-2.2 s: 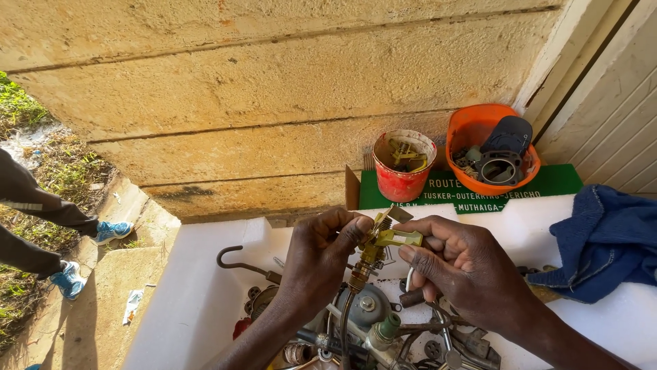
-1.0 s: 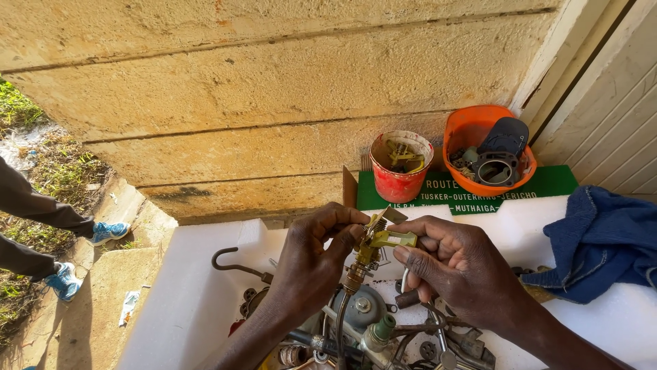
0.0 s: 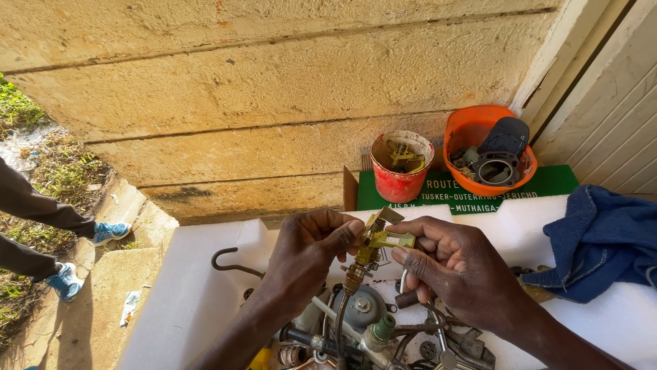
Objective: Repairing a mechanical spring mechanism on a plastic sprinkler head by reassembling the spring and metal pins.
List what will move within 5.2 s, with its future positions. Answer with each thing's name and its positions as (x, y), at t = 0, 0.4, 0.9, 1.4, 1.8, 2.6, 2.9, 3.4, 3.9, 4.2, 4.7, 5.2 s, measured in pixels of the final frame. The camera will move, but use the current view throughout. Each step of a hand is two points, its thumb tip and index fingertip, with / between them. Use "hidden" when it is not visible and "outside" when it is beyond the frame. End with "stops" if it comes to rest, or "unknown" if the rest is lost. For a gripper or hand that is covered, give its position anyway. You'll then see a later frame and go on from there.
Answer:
olive-yellow sprinkler head with spring: (369, 246) (369, 245) (369, 245) (369, 245) (369, 246) (369, 244) (369, 244) (368, 245) (368, 244) (369, 244) (370, 246) (362, 230)
bent metal rod with disc end: (339, 328) (339, 328) (341, 328) (340, 328) (340, 329) (340, 328) (340, 328) (341, 329) (339, 328) (342, 330) (366, 331) (355, 323)
small silver metal pin tool: (403, 281) (403, 281) (404, 280) (403, 280) (403, 281) (402, 281) (403, 281) (403, 281) (402, 280) (403, 280) (405, 273) (434, 251)
left hand: (362, 223)/(363, 240) (365, 230)/(372, 227) (365, 229)/(373, 228) (365, 226)/(369, 241) (362, 221)/(363, 245) (363, 222)/(366, 242) (367, 227)/(373, 232) (365, 224)/(364, 243) (365, 222)/(370, 242) (367, 226)/(372, 235) (355, 239)/(380, 265) (347, 214)/(370, 232)
right hand: (395, 255)/(383, 235) (396, 255)/(382, 233) (397, 255)/(384, 234) (394, 256)/(382, 235) (394, 256)/(382, 233) (394, 256)/(382, 234) (396, 255)/(384, 234) (395, 255)/(382, 234) (393, 255)/(382, 233) (396, 253)/(383, 232) (398, 245)/(381, 225) (429, 227)/(411, 214)

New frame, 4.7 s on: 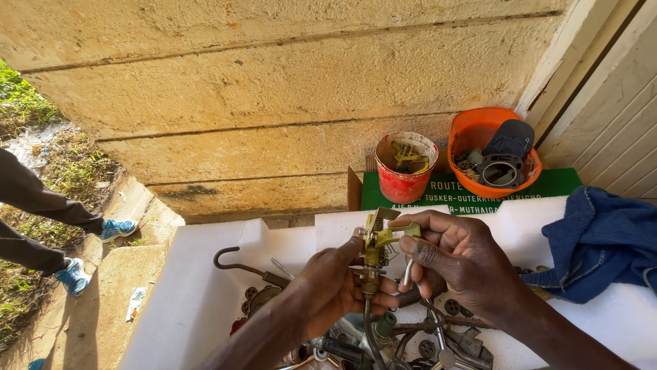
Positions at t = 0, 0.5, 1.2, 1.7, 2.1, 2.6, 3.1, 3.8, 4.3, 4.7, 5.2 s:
olive-yellow sprinkler head with spring: (374, 245) (366, 229) (325, 199) (317, 192) (310, 187) (312, 187) (317, 183) (332, 183) (308, 214) (295, 225) (288, 225)
bent metal rod with disc end: (369, 329) (358, 320) (341, 288) (356, 278) (368, 273) (373, 272) (370, 274) (376, 276) (372, 275) (358, 294) (355, 295)
small silver metal pin tool: (408, 272) (437, 251) (398, 290) hidden hidden hidden hidden hidden hidden hidden hidden
left hand: (359, 239)/(383, 265) (352, 212)/(373, 231) (321, 202)/(340, 202) (317, 203)/(335, 196) (316, 199)/(309, 197) (313, 200)/(314, 201) (318, 198)/(318, 195) (331, 206)/(346, 198) (306, 200)/(311, 207) (296, 212)/(328, 188) (281, 207)/(313, 183)
right hand: (401, 245)/(385, 225) (432, 227)/(414, 214) (397, 281)/(388, 283) (356, 304)/(343, 306) (365, 299)/(366, 298) (380, 283)/(371, 309) (378, 281)/(379, 322) (365, 304)/(372, 317) (381, 291)/(374, 258) (361, 307)/(346, 315) (365, 308)/(349, 332)

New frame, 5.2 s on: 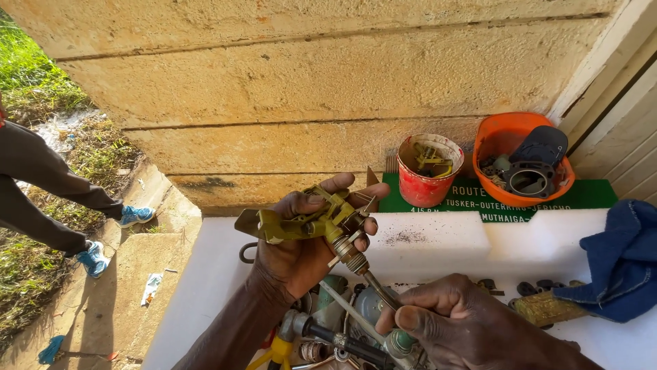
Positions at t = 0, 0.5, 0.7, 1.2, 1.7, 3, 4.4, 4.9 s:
olive-yellow sprinkler head with spring: (325, 222) (314, 221) (337, 232) (372, 260) (368, 257) (354, 225) (359, 226) (376, 240)
bent metal rod with disc end: (388, 298) (415, 279) (439, 264) (417, 264) (416, 276) (450, 244) (438, 232) (432, 246)
left hand: (319, 204)/(353, 181) (313, 199)/(348, 173) (334, 208)/(379, 190) (383, 237)/(405, 207) (372, 234)/(409, 201) (357, 235)/(364, 230) (366, 235)/(361, 249) (379, 250)/(368, 254)
right hand: (399, 312)/(380, 335) (406, 292)/(410, 310) (416, 285)/(419, 294) (404, 271)/(411, 308) (394, 291)/(380, 298) (438, 248)/(421, 217) (449, 241)/(433, 225) (431, 258)/(437, 240)

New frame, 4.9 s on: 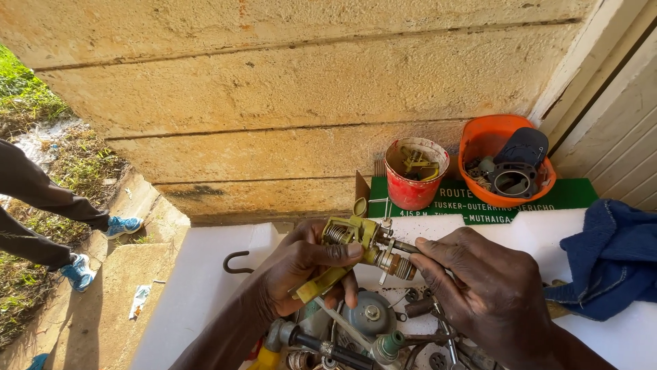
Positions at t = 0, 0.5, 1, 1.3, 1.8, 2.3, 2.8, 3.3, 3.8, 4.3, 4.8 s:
olive-yellow sprinkler head with spring: (359, 245) (359, 240) (368, 261) (366, 264) (349, 229) (370, 247) (369, 246) (375, 257) stops
bent metal rod with disc end: (414, 250) (416, 245) (418, 264) (439, 287) (441, 237) (427, 246) (430, 240) (431, 247) (455, 251) (451, 253) (450, 262)
left hand: (363, 255)/(352, 259) (364, 245)/(358, 246) (370, 280)/(393, 246) (362, 284)/(387, 255) (357, 233)/(355, 234) (377, 245)/(386, 254) (375, 247)/(385, 245) (384, 270)/(397, 249) (388, 268)/(385, 273) (387, 263)/(392, 263) (380, 269)/(378, 222)
right hand: (413, 261)/(418, 243) (416, 258)/(418, 237) (412, 262)/(432, 288) (409, 278)/(418, 298) (422, 248)/(423, 237) (413, 255)/(410, 270) (416, 244)/(428, 266) (411, 253)/(398, 266) (418, 260)/(406, 241) (418, 255)/(409, 242) (418, 264)/(416, 239)

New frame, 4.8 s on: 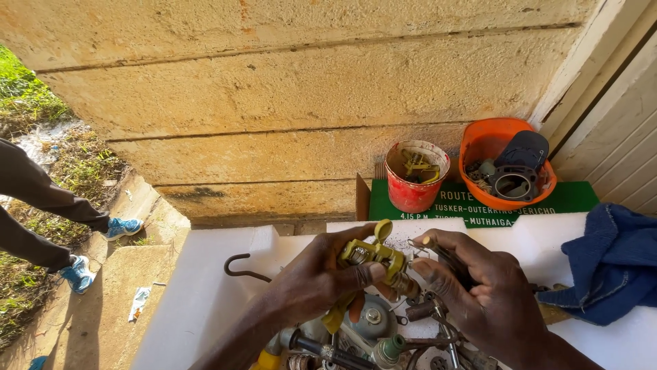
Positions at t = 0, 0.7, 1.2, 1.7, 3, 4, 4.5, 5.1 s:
olive-yellow sprinkler head with spring: (380, 262) (381, 267) (397, 305) (415, 242) (395, 248) (407, 251) (399, 237) (423, 258)
bent metal rod with disc end: (453, 264) (447, 273) (441, 261) (477, 221) (462, 228) (459, 248) (484, 237) (457, 233)
left hand: (383, 270)/(380, 223) (382, 274)/(387, 229) (396, 322)/(421, 262) (387, 279)/(411, 265) (410, 296)/(415, 287) (383, 264)/(392, 241) (399, 265)/(404, 261) (415, 297)/(437, 291)
right hand: (421, 266)/(418, 241) (418, 273)/(414, 251) (412, 271)/(412, 295) (453, 216)/(447, 230) (442, 223)/(427, 246) (429, 255)/(415, 226) (446, 236)/(434, 229) (439, 228)/(420, 244)

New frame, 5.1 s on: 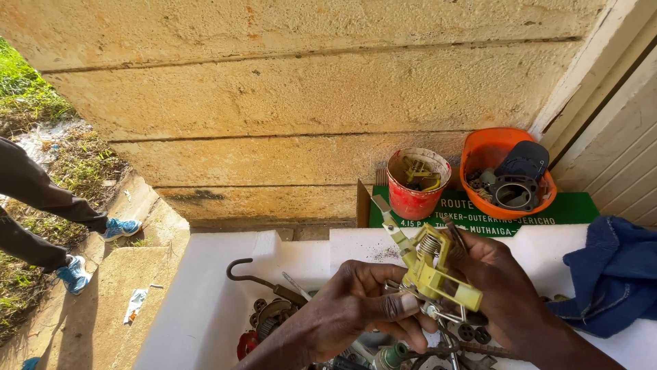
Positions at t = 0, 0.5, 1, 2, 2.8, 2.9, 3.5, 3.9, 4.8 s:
olive-yellow sprinkler head with spring: (425, 264) (398, 237) (389, 231) (395, 232) (409, 238) stops
bent metal rod with disc end: (459, 241) (449, 250) (462, 239) (456, 247) (468, 244) (468, 246) (468, 245) (467, 246) (473, 248)
left hand: (417, 303)/(439, 298) (399, 272)/(411, 265) (396, 267)/(403, 265) (389, 270)/(409, 264) (380, 263)/(388, 265) (378, 251)/(392, 257) (399, 266)/(395, 248) (395, 276)/(390, 245) (409, 301)/(414, 287)
right hand: (441, 235)/(421, 251) (427, 261)/(429, 279) (450, 239)/(442, 271) (434, 254)/(426, 263) (442, 240)/(451, 265) (439, 243)/(439, 269) (439, 238)/(449, 260) (437, 240)/(443, 261) (443, 237)/(431, 261)

